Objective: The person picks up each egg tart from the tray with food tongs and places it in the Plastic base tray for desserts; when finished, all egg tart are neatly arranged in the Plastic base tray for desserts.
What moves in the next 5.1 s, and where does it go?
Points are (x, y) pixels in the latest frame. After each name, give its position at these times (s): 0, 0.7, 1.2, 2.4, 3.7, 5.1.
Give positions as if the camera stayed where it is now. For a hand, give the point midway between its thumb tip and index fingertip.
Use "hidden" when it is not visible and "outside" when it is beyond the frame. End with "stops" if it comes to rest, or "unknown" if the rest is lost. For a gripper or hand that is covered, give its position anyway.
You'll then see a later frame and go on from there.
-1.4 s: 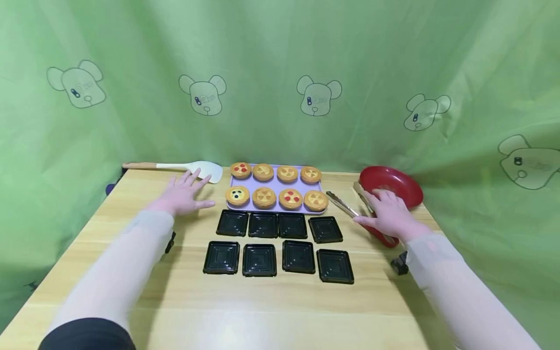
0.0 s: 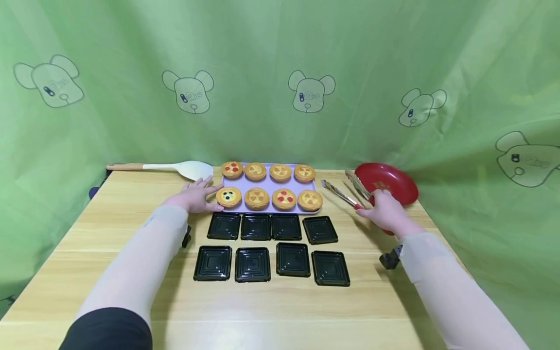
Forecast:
metal tongs with red handles: (359, 198) (346, 210) (345, 212) (353, 211) (359, 232) (364, 210)
egg tart with orange wedges: (310, 200) (310, 200) (310, 200) (316, 201) (318, 224) (319, 225)
right hand: (375, 206) (362, 213) (360, 212) (370, 214) (375, 233) (379, 213)

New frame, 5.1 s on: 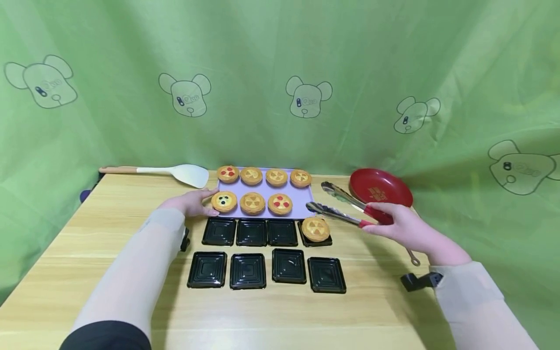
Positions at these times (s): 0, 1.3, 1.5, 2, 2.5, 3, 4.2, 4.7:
metal tongs with red handles: (361, 215) (311, 213) (311, 213) (316, 216) (319, 229) (318, 230) (284, 206) (282, 208)
egg tart with red strawberries: (280, 204) (280, 205) (280, 205) (280, 209) (283, 227) stops
right hand: (375, 218) (325, 218) (325, 218) (332, 218) (336, 230) (335, 231) (300, 212) (296, 215)

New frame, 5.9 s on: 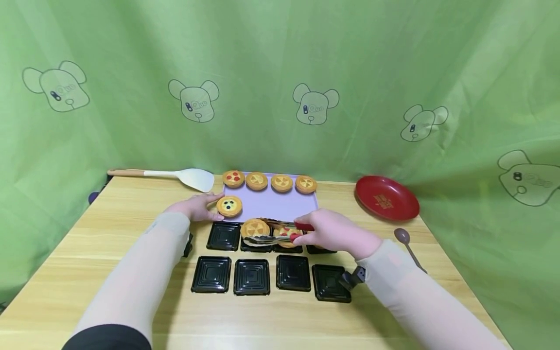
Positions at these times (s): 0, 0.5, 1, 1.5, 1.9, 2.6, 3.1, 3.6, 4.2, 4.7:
metal tongs with red handles: (290, 231) (287, 232) (282, 214) (263, 206) (260, 209) (260, 209) (258, 229) (257, 230) (267, 191) (253, 181)
egg tart with blueberries: (229, 206) (229, 206) (229, 206) (229, 206) (229, 206) (225, 207) (223, 232) stops
right hand: (308, 237) (309, 239) (297, 216) (279, 212) (277, 215) (277, 215) (278, 236) (279, 235) (282, 197) (270, 189)

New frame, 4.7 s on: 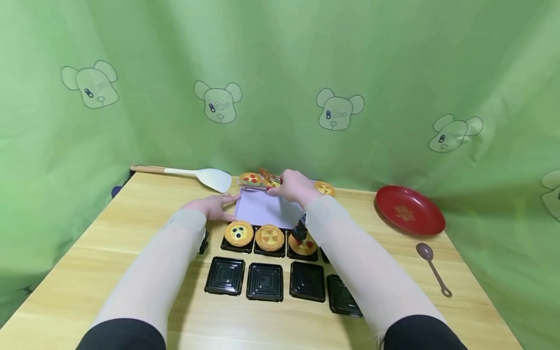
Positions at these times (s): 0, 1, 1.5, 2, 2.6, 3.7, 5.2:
metal tongs with red handles: (271, 184) (271, 184) (275, 176) (284, 200) (270, 262) (272, 262) (295, 187)
egg tart with red strawberries: (251, 180) (251, 180) (250, 172) (241, 194) (227, 265) (227, 272) (227, 272)
right hand: (288, 193) (289, 191) (293, 186) (299, 203) (290, 263) (289, 259) (312, 192)

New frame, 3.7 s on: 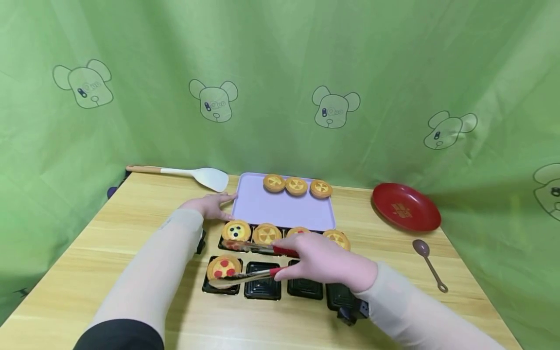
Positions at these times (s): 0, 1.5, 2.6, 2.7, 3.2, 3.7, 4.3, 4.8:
metal tongs with red handles: (270, 261) (292, 185) (288, 185) (287, 185) (301, 196) (314, 264) (306, 283) (305, 284)
egg tart with orange slices: (274, 183) (274, 182) (268, 183) (267, 182) (265, 193) (269, 257) (265, 276) (263, 278)
right hand: (286, 258) (309, 191) (306, 193) (304, 192) (315, 198) (329, 263) (322, 281) (322, 281)

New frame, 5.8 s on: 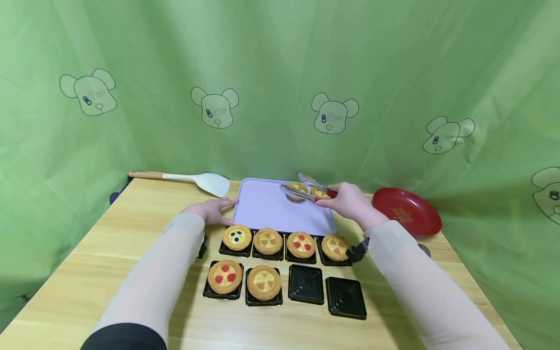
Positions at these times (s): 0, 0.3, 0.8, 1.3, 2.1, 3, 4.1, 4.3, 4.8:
metal tongs with red handles: (318, 193) (314, 194) (315, 196) (315, 195) (330, 198) (354, 293) (358, 289) (366, 260) (352, 198)
egg tart with orange wedges: (297, 192) (297, 192) (297, 190) (297, 190) (298, 188) (311, 275) (307, 281) stops
right hand: (334, 197) (330, 197) (331, 204) (329, 201) (346, 199) (370, 293) (373, 289) (381, 262) (370, 201)

